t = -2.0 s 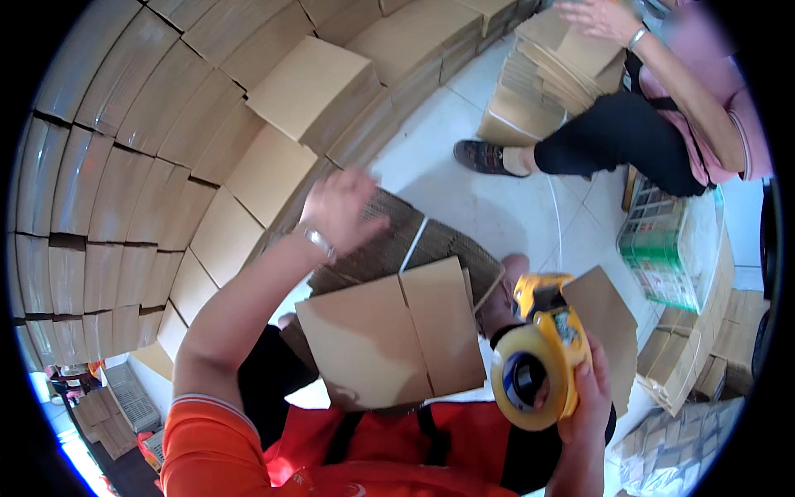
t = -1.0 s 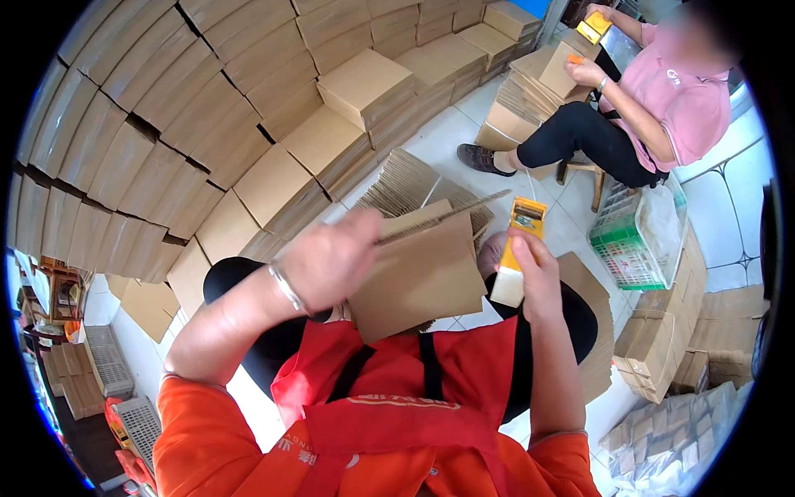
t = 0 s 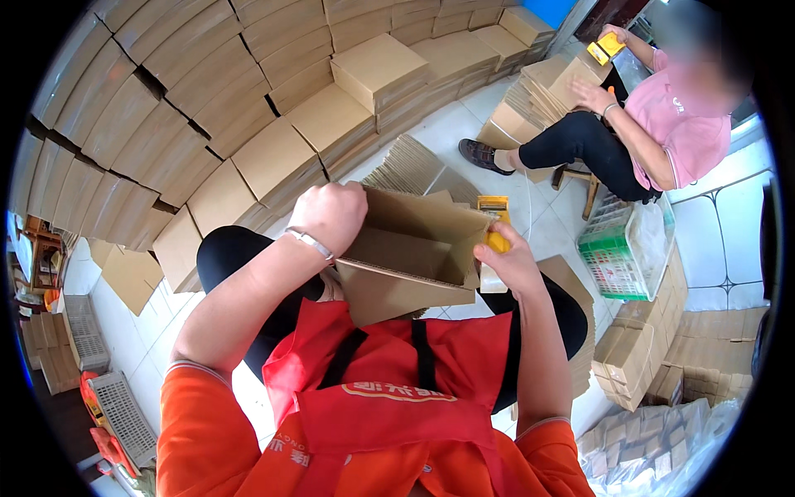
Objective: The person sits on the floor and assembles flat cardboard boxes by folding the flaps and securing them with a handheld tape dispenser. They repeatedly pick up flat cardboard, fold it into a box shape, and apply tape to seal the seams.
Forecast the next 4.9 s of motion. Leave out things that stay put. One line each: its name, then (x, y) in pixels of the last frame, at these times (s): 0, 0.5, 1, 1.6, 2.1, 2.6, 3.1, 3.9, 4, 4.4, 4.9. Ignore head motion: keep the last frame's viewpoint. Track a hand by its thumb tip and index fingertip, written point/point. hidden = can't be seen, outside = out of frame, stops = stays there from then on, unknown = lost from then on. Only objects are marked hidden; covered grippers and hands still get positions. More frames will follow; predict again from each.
yellow tape dispenser: (493, 236) (492, 232) (491, 234) (486, 239) (457, 260) (473, 259) (369, 229) (366, 220) (363, 219) (519, 271) (520, 281)
brown cardboard box: (410, 246) (420, 248) (422, 249) (421, 252) (397, 249) (384, 239) (384, 239) (397, 262) (397, 261) (409, 245) (413, 239)
left hand: (356, 201)/(345, 208) (400, 245)/(382, 233) (405, 248)/(384, 183) (390, 240)/(407, 210) (389, 239)/(406, 202) (411, 228)/(422, 236) (335, 228)/(340, 229) (360, 277)/(382, 231) (362, 273)/(383, 222) (356, 269)/(372, 194) (429, 306)/(486, 246)
right hand: (471, 251)/(481, 229) (452, 260)/(472, 240) (462, 248)/(471, 240) (475, 251)/(478, 241) (508, 297)/(496, 246) (512, 294)/(499, 245) (374, 218)/(383, 208) (360, 217)/(370, 204) (361, 222)/(372, 207) (543, 286)/(529, 250) (542, 294)/(528, 262)

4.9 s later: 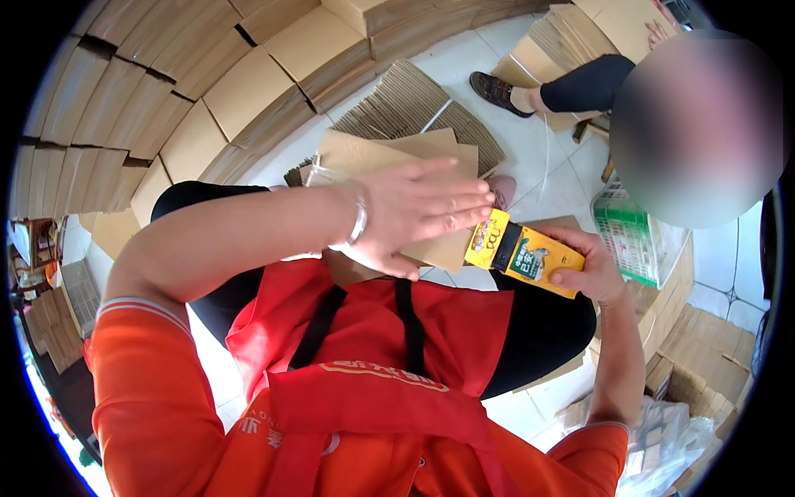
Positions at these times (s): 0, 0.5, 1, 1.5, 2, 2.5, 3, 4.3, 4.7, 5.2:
yellow tape dispenser: (527, 255) (531, 252) (527, 218) (530, 195) (516, 194) (523, 191) (530, 197) (510, 174) (506, 181) (492, 171)
brown cardboard box: (391, 193) (395, 191) (375, 176) (294, 25) (298, 27) stops
brown cardboard box: (429, 147) (429, 147) (429, 147) (429, 147) (429, 147) (408, 176) (400, 207) (399, 205) (395, 213) (359, 199)
left hand: (410, 276)/(489, 210) (411, 263)/(471, 242) (439, 275)/(495, 223) (275, 83)/(278, 9) (299, 70)/(263, 46) (360, 178)/(354, 131) (357, 203)/(343, 174) (384, 223)/(378, 201) (342, 184)/(321, 191) (319, 129)/(306, 104)
right hand: (551, 279)/(540, 231) (540, 272)/(538, 239) (526, 236)/(538, 210) (543, 207)/(550, 188) (529, 214)/(535, 191) (534, 209)/(544, 187) (547, 197)/(553, 175) (522, 165)/(507, 143) (485, 206)/(482, 177) (470, 170)/(473, 162)

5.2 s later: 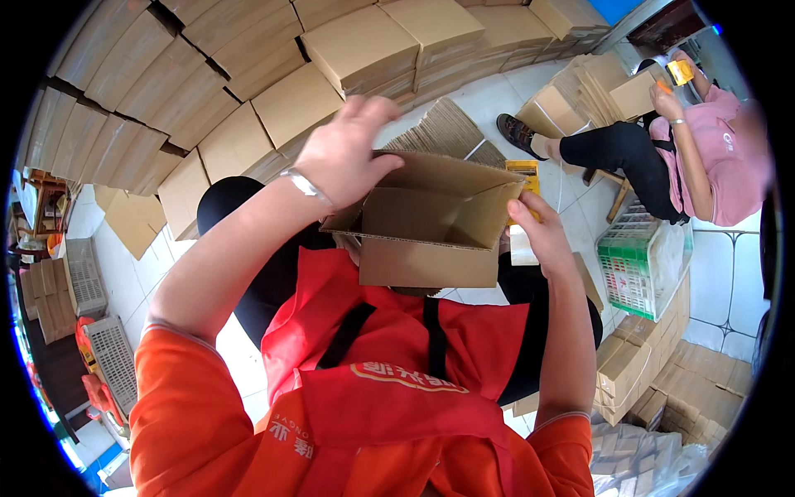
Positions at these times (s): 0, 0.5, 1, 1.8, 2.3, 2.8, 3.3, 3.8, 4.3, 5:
yellow tape dispenser: (523, 205) (482, 204) (484, 216) (497, 193) (483, 193) (482, 192) (483, 190) (498, 210) (483, 210) (429, 190)
brown cardboard box: (429, 214) (413, 202) (409, 182) (418, 206) (420, 222) (423, 221) (420, 216) (407, 197) (398, 198) (369, 208)
left hand: (393, 150)/(382, 126) (397, 202)/(371, 174) (386, 191)/(359, 103) (389, 186)/(391, 146) (351, 76)/(350, 99) (349, 69)/(323, 69) (366, 62)/(322, 48) (432, 234)/(449, 189) (394, 191)/(414, 158) (334, 151)/(337, 151)
right hand: (508, 202)/(505, 196) (441, 214)/(469, 191) (468, 188)/(469, 191) (473, 215)/(488, 198) (477, 231)/(493, 215) (478, 228)/(495, 216) (475, 229)/(486, 210) (505, 202)/(507, 191) (532, 237)/(517, 199) (458, 199)/(457, 171)

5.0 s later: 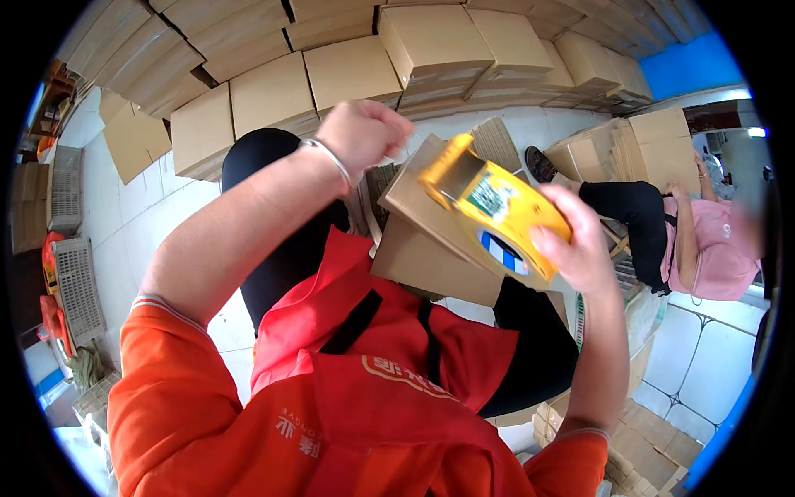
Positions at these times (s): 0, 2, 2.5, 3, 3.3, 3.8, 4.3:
yellow tape dispenser: (499, 211) (529, 288) (521, 265) (572, 266) (541, 259) (520, 185) (533, 246)
brown cardboard box: (435, 209) (514, 231) (488, 224) (492, 238) (464, 219) (368, 60) (353, 56)
left hand: (402, 136)/(405, 138) (437, 235)/(530, 200) (454, 295)/(525, 261) (494, 301)/(484, 257) (490, 138)/(443, 92) (295, 99)/(292, 68) (314, 65)/(280, 61)
right hand: (529, 231)/(526, 203) (516, 281)/(525, 262) (518, 275)/(524, 264) (588, 265)/(587, 251) (539, 267)/(539, 247) (511, 219)/(514, 193) (533, 260)/(535, 243)

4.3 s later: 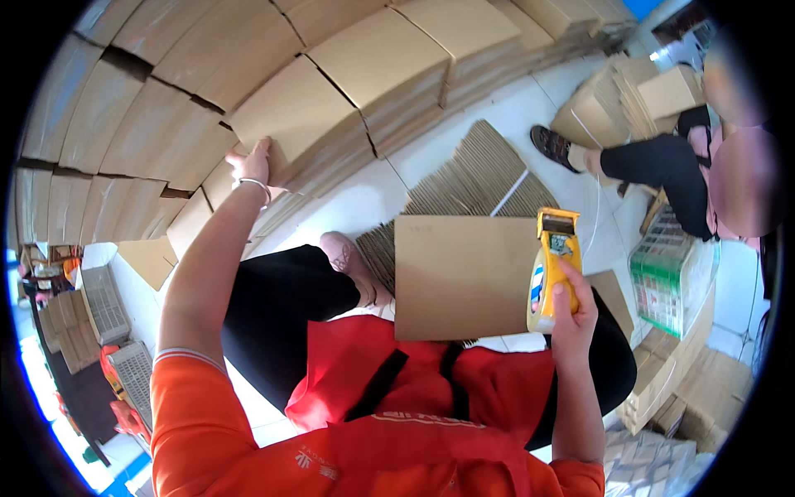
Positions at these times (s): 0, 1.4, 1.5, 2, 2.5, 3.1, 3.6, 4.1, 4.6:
yellow tape dispenser: (555, 270) (528, 321) (527, 321) (559, 306) (565, 313) (553, 285) (536, 304) (557, 268) (608, 284)
brown cardboard box: (465, 276) (467, 306) (461, 304) (472, 288) (479, 286) (490, 254) (481, 255) (483, 271) (484, 272)
left hand: (266, 143)/(237, 149) (465, 296)/(439, 210) (462, 271)/(354, 199) (421, 274)/(410, 246) (444, 254)/(411, 207) (453, 283)/(436, 224) (489, 290)/(467, 208) (461, 262)/(443, 253) (451, 241)/(445, 216)
right hand: (558, 288)/(557, 264) (511, 379)/(524, 339) (512, 376)/(520, 338) (546, 346)/(550, 336) (544, 348)/(554, 334) (513, 291)/(543, 270) (522, 274)/(522, 270) (535, 274)/(545, 259) (616, 324)/(641, 268)

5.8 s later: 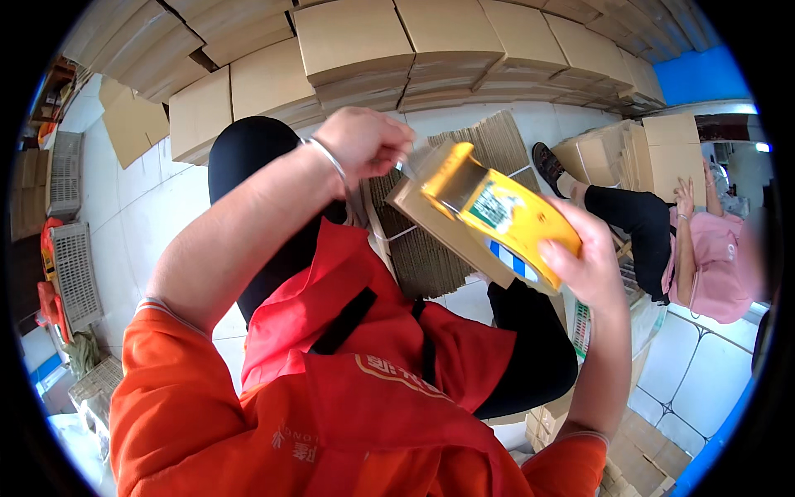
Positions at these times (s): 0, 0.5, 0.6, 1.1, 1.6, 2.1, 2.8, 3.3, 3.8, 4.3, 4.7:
yellow tape dispenser: (501, 217) (474, 198) (473, 196) (474, 199) (573, 299) (524, 277) (533, 250) (512, 182) (520, 182) stops
brown cardboard box: (441, 221) (456, 238) (455, 237) (455, 231) (471, 218) (471, 220) (473, 224) (236, 28) (324, 36) hidden hidden
left hand: (407, 134)/(411, 140) (421, 183)/(416, 170) (409, 190)/(407, 167) (403, 229)/(464, 144) (402, 226)/(449, 146) (433, 272)/(519, 253) (448, 259)/(526, 197) (208, 96)/(160, 27) (222, 109)/(227, 80) outside (565, 288)/(582, 289)
right hand: (539, 246)/(535, 203) (498, 201)/(498, 182) (495, 201)/(496, 181) (489, 204)/(485, 179) (592, 326)/(589, 286) (527, 289)/(532, 264) (532, 262)/(550, 243) (491, 199)/(517, 182) (634, 309)/(647, 309) (490, 394)/(491, 406) (513, 381)/(498, 401)

